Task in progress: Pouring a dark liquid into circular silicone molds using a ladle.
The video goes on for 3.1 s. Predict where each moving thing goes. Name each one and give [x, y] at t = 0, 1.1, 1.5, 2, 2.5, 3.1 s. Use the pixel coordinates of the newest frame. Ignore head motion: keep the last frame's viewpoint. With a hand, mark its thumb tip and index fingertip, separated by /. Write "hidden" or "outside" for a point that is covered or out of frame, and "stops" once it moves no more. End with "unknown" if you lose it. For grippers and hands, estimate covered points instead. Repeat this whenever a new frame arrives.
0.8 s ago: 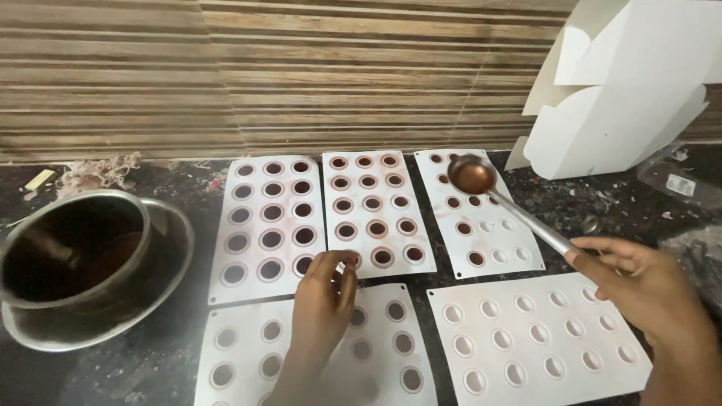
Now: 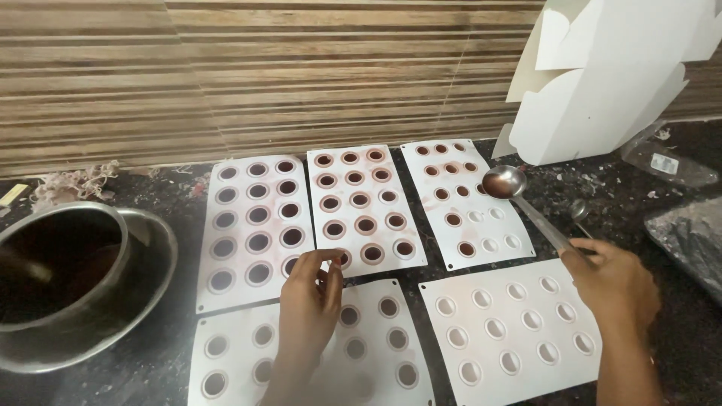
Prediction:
steel ladle: [535, 217] [533, 244] [536, 244] [527, 246] [511, 247] [272, 171]
right hand: [564, 255]/[576, 246] [563, 293]/[576, 279] [562, 295]/[578, 278] [559, 303]/[572, 283] [546, 308]/[550, 288] [337, 214]/[337, 179]

